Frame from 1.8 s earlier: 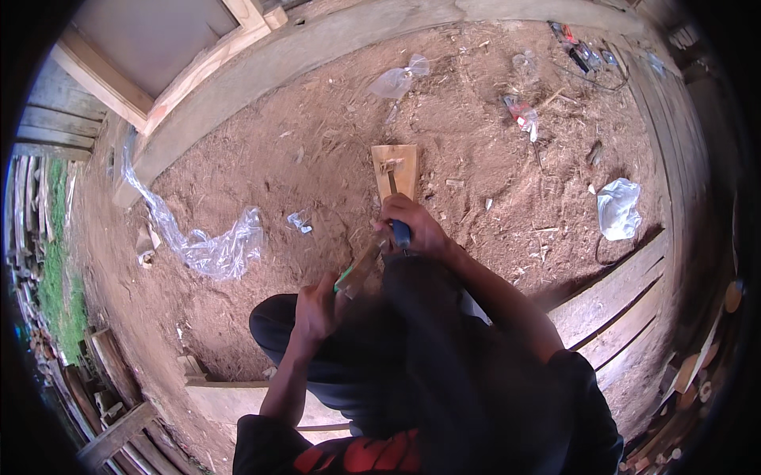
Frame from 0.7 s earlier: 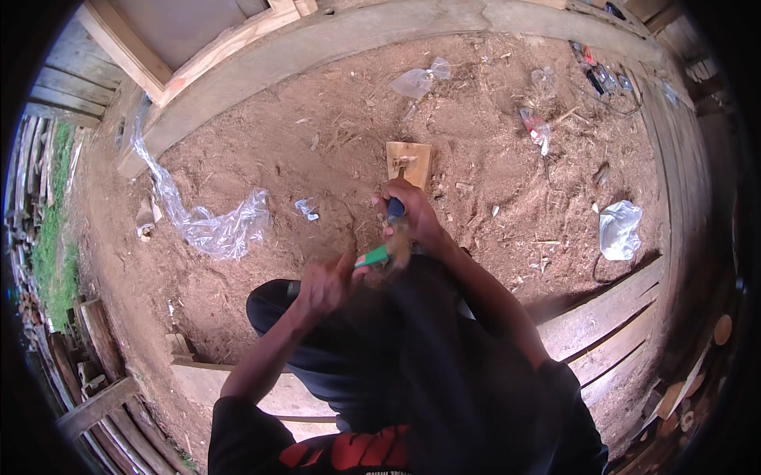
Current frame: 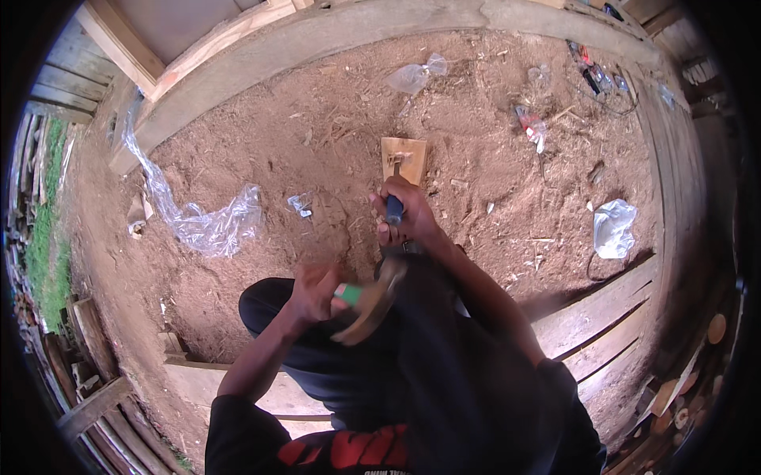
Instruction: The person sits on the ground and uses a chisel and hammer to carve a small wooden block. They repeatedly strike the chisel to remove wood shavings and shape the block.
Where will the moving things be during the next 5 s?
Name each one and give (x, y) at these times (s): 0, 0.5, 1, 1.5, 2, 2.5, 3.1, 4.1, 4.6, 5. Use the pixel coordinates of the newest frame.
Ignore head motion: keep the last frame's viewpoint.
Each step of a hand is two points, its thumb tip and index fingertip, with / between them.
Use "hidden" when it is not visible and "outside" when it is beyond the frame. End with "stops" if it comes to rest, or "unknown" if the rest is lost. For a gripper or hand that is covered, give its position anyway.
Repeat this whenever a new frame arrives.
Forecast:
claw hammer with green handle: (351, 294) (353, 246) (347, 252) (356, 291) (351, 282) (352, 244) (349, 249) (353, 245) (351, 245) (284, 208)
chisel with blue handle: (395, 198) (396, 203) (391, 206) (391, 194) (391, 195) (396, 196) (403, 196) (392, 219) (393, 208) (379, 211)
left hand: (356, 277)/(342, 266) (351, 259)/(340, 264) (345, 256)/(335, 264) (362, 289)/(349, 279) (364, 270)/(352, 264) (352, 256)/(343, 261) (341, 259)/(338, 264) (349, 258)/(344, 263) (344, 256)/(341, 261) (277, 225)/(295, 252)
right hand: (372, 202)/(389, 203) (377, 222)/(382, 208) (378, 218)/(384, 215) (370, 193)/(385, 197) (372, 193)/(388, 197) (378, 204)/(389, 202) (383, 199)/(394, 202) (376, 249)/(379, 242) (380, 223)/(385, 218) (359, 226)/(369, 225)

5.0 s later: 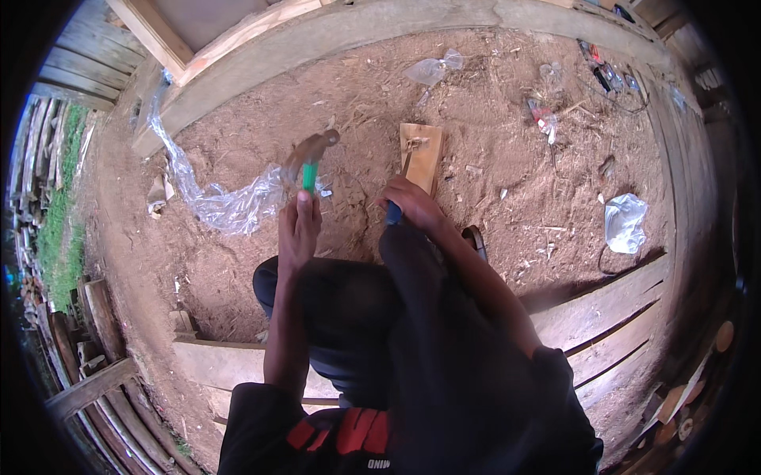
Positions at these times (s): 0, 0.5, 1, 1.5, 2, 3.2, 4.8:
claw hammer with green handle: (309, 176) (326, 211) (369, 260) (379, 264) (373, 269) (375, 261) (380, 231)
left hand: (302, 190)/(316, 220) (318, 230)/(327, 248) (367, 268)/(349, 261) (373, 266)/(355, 257) (374, 272)/(360, 260) (372, 258)/(353, 248) (373, 254)/(355, 244)
right hand: (378, 204)/(388, 203) (380, 176)/(395, 183) (390, 182)/(403, 187) (390, 186)/(403, 191) (387, 183)/(401, 187) (389, 187)/(405, 189) (388, 197)/(405, 186)

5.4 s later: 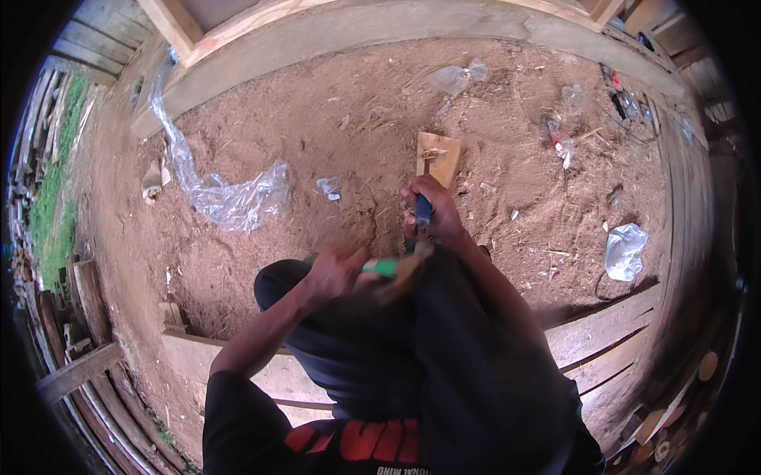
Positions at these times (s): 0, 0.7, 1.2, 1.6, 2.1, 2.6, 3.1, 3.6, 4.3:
claw hammer with green handle: (384, 268) (387, 264) (392, 243) (386, 270) (385, 280) (320, 196) (335, 199) (337, 202) (344, 201)
left hand: (381, 266)/(364, 254) (382, 275)/(362, 260) (387, 260)/(363, 251) (385, 273)/(365, 255) (385, 277)/(367, 262) (324, 208)/(327, 222) (331, 209)/(329, 231) (338, 212)/(334, 222) (337, 214)/(336, 225)
right hand: (404, 198)/(418, 198) (407, 199)/(419, 198) (408, 194)/(419, 194) (409, 199)/(419, 194) (407, 213)/(421, 197) (430, 191)/(431, 197) (420, 209)/(420, 212) (415, 216)/(425, 216) (411, 211)/(420, 214)

